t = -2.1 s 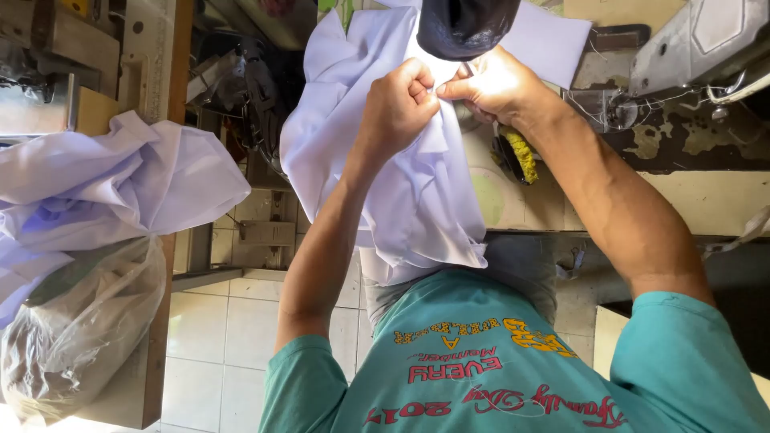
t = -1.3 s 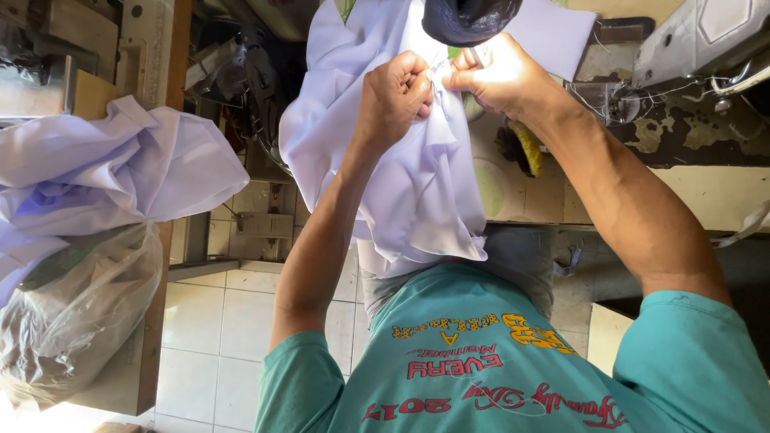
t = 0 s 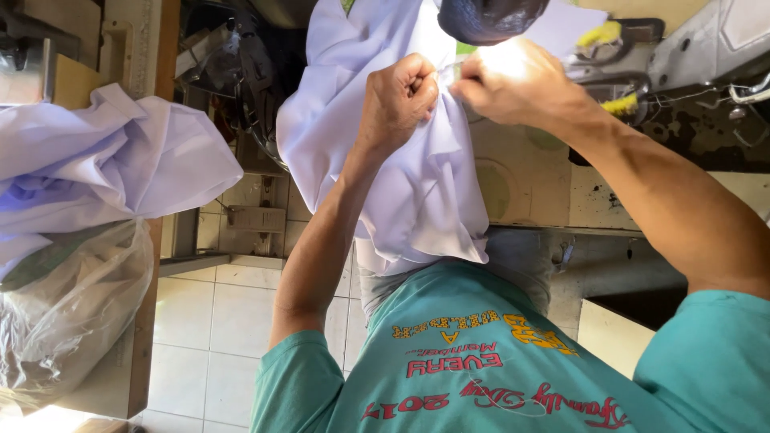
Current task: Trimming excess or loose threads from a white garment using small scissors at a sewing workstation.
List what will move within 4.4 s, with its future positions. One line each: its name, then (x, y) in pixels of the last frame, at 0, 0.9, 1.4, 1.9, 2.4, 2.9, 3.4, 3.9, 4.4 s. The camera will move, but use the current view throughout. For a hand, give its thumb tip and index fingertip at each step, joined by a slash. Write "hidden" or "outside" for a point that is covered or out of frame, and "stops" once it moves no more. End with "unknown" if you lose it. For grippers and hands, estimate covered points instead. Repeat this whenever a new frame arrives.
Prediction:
scissors with yellow-wrapped handles: (571, 78) (520, 126) (567, 83) (559, 65) (525, 125) (512, 131) (571, 87) (561, 79) (570, 93)
left hand: (424, 86)/(421, 96) (422, 89)/(406, 107) (426, 91)/(411, 116) (424, 93)/(404, 112) (416, 91)/(407, 112) (413, 96)/(398, 111) (422, 95)/(417, 117) stops
right hand: (460, 84)/(483, 95) (441, 93)/(481, 88) (448, 104)/(482, 116) (449, 99)/(461, 102) (430, 100)/(471, 102) (432, 102)/(472, 96) (449, 110)/(470, 121) (445, 108)/(471, 118) (441, 94)/(497, 95)

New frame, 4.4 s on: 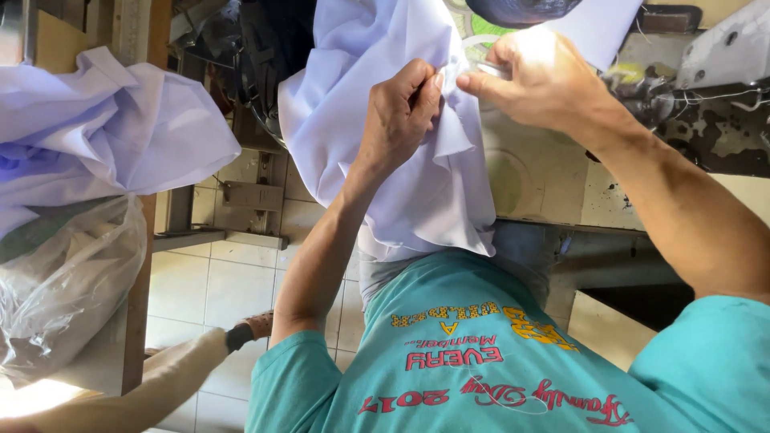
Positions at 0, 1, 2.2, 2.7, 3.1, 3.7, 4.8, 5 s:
scissors with yellow-wrapped handles: (602, 84) (579, 86) (574, 89) (572, 95) (519, 145) (531, 138) (575, 75) (575, 73)
left hand: (437, 79)/(428, 103) (408, 74)/(408, 100) (416, 78)/(413, 103) (414, 77)/(412, 102) (426, 85)/(413, 104) (426, 93)/(407, 129) (433, 107)/(417, 127) (434, 109)/(414, 129)
right hand: (459, 78)/(521, 82) (451, 119)/(481, 125) (451, 127)/(461, 128) (450, 125)/(476, 137) (435, 127)/(463, 129) (448, 110)/(477, 120) (452, 134)/(463, 133) (453, 134)/(459, 137)

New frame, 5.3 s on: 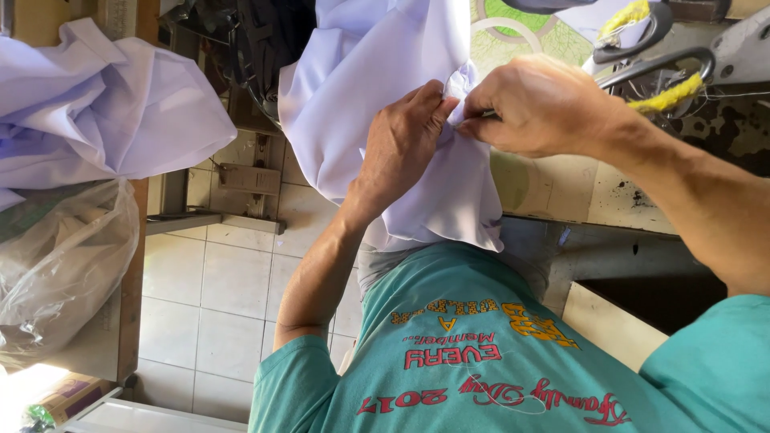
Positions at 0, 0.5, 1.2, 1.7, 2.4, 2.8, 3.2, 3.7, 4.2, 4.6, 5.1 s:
scissors with yellow-wrapped handles: (602, 79) (614, 103) (611, 105) (609, 107) (586, 100) (558, 125) (531, 150) (612, 116) (590, 108) stops
left hand: (451, 101)/(428, 122) (450, 97)/(427, 126) (439, 101)/(424, 131) (442, 111)/(425, 135) (441, 114)/(427, 130) (433, 110)/(419, 132) (433, 116)/(419, 143) (445, 125)/(423, 146) stops
right hand: (467, 125)/(475, 133) (474, 130)/(501, 131) (468, 123)/(495, 106) (475, 142)/(489, 146) (456, 139)/(486, 147) (447, 125)/(511, 134) (453, 130)/(499, 139) (482, 147)/(508, 154) (463, 144)/(494, 149) (460, 144)/(487, 152) (463, 148)/(493, 154)

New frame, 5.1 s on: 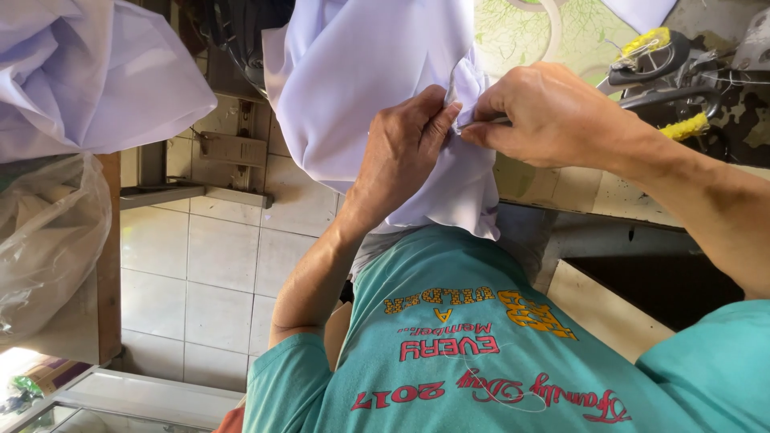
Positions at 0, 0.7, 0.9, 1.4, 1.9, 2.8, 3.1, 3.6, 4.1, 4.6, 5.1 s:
scissors with yellow-wrapped handles: (614, 99) (630, 120) (526, 125) (654, 112) (616, 121) (633, 131) (578, 121) (644, 129) (604, 145) (600, 145) (597, 141)
left hand: (454, 108)/(430, 133) (457, 102)/(435, 130) (459, 103)/(445, 127) (459, 100)/(433, 133) (454, 102)/(428, 134) (455, 104)/(424, 136) (446, 104)/(433, 139) (451, 104)/(453, 116) (451, 105)/(448, 118) stops
right hand: (471, 131)/(504, 140) (476, 130)/(523, 136) (466, 132)/(512, 145) (537, 90)/(545, 114) (479, 129)/(511, 132) (475, 117)/(534, 133) (483, 123)/(530, 128) (511, 122)/(528, 136) (485, 138)/(514, 141) (497, 140)/(505, 145) (493, 131)/(501, 138)

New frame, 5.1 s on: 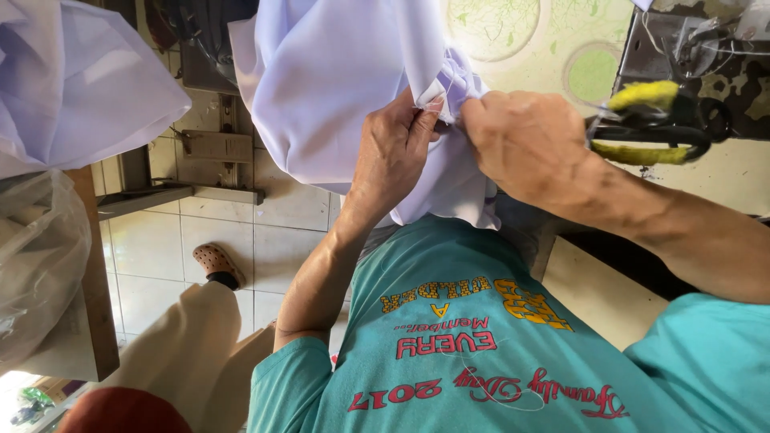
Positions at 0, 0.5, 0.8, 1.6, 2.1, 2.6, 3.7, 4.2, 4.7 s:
scissors with yellow-wrapped handles: (592, 127) (600, 114) (596, 114) (584, 107) (640, 114) (611, 100) (605, 104) (596, 100) (584, 84)
left hand: (437, 103)/(435, 119) (436, 103)/(435, 115) (440, 102)/(434, 118) (448, 98)/(441, 122) (453, 97)/(428, 124) (448, 99)/(419, 127) (447, 98)/(438, 125) (448, 99)/(439, 125) (432, 92)/(439, 94)
right hand: (482, 122)/(490, 128) (463, 126)/(495, 123) (485, 127)/(494, 129) (473, 115)/(506, 130) (492, 126)/(514, 131) (470, 116)/(494, 116) (466, 117)/(492, 116) (463, 109)/(500, 112) (473, 95)/(495, 82)

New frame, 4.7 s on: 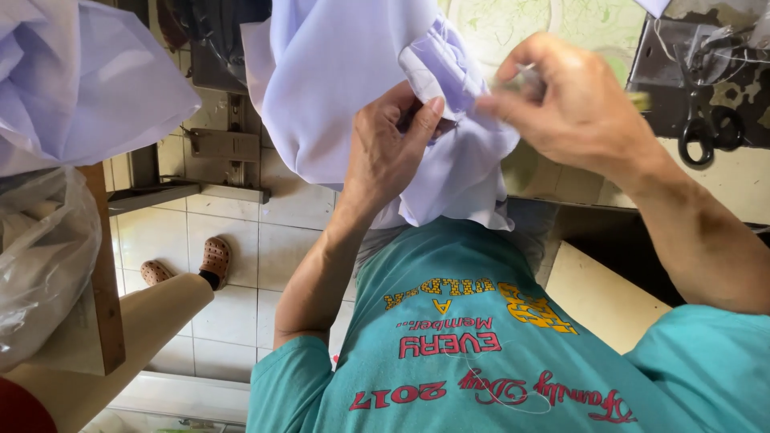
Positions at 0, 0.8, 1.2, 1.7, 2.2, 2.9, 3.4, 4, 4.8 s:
white garment: (379, 100) (374, 103) (378, 103) (380, 104) (389, 119) (400, 120) (388, 112) (376, 120) (393, 130)
scissors with yellow-wrapped handles: (590, 96) (621, 106) (619, 103) (637, 118) (614, 124) (612, 113) stops
left hand: (438, 102)/(446, 104) (442, 110)/(424, 139) (447, 113)/(418, 143) (443, 113)/(444, 129) (440, 103)/(423, 70) (428, 64)/(412, 74) (427, 58)/(408, 61) (475, 220)/(406, 175) (358, 96)/(382, 108)
right hand: (480, 105)/(501, 92) (478, 128)/(498, 131) (473, 131)/(487, 129) (483, 120)/(514, 123) (533, 84)/(553, 92) (478, 132)/(501, 127) (425, 305)/(413, 262) (427, 130)/(443, 147) (459, 45)/(472, 87)

